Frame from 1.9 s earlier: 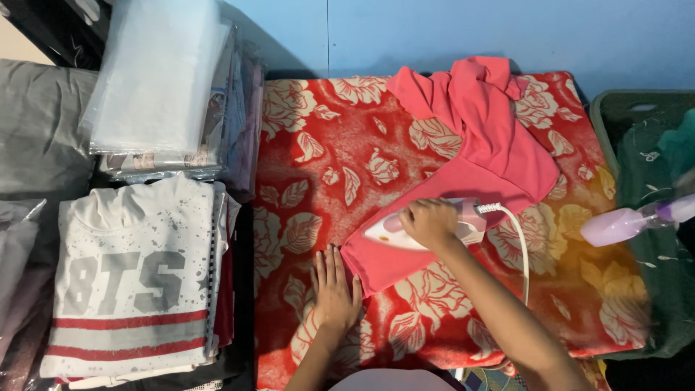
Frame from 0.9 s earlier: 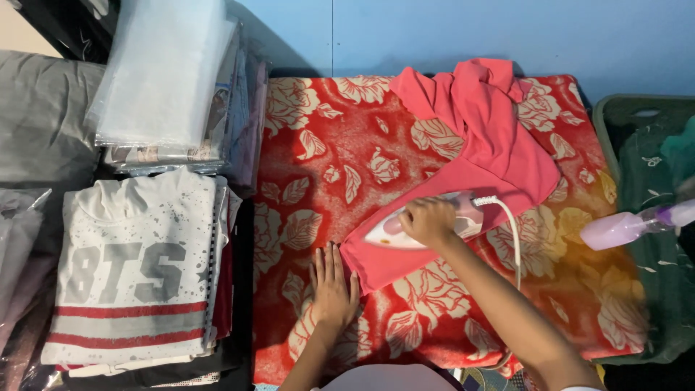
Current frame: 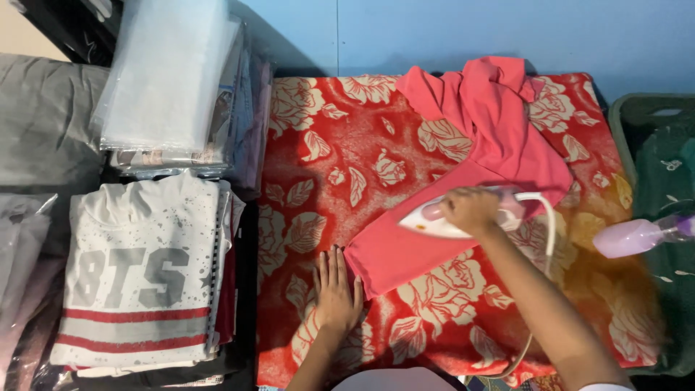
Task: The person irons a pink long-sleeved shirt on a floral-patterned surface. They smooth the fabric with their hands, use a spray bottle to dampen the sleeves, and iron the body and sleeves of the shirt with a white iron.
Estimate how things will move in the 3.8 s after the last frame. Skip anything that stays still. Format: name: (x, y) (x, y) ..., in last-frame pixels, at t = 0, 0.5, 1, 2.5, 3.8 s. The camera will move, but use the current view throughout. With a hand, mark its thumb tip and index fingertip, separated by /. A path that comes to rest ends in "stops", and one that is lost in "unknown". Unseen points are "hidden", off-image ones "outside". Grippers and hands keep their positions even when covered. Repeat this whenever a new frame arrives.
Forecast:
white and pink iron: (462, 213) (441, 254) (447, 246) (401, 289) (444, 263)
right hand: (445, 195)/(454, 204) (427, 253)/(430, 261) (431, 238)/(436, 245) (375, 263)/(382, 249) (426, 234)/(435, 220)

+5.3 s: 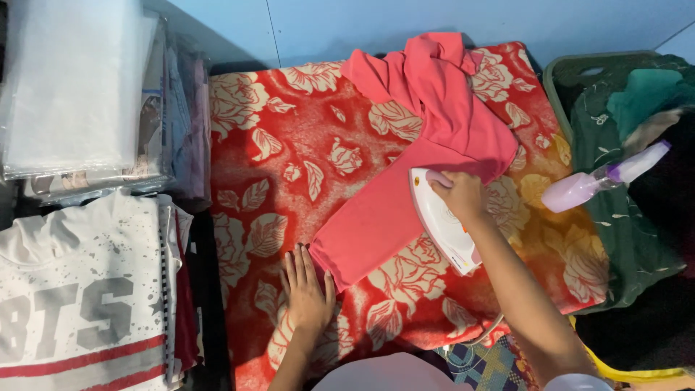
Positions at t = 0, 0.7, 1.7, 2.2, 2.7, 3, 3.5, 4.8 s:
white and pink iron: (447, 217) (453, 215) (456, 207) (439, 208) (499, 206) (484, 198) (449, 178) (382, 240)
right hand: (429, 184)/(439, 183) (433, 178)/(446, 176) (439, 174)/(447, 170) (412, 182)/(419, 166) (482, 171)/(490, 165) (461, 164)/(470, 161) (423, 154)/(434, 149) (349, 236)/(354, 215)

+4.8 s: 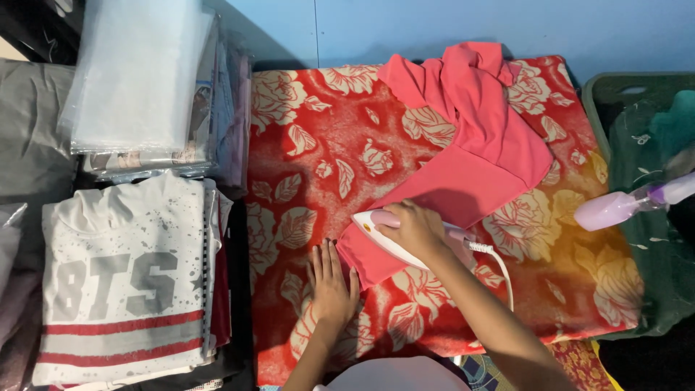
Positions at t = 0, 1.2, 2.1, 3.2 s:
white and pink iron: (410, 239) (416, 257) (448, 222) (417, 234)
right hand: (377, 232)/(384, 213) (387, 231)/(398, 220) (424, 189)/(442, 194) (381, 211)/(397, 212)

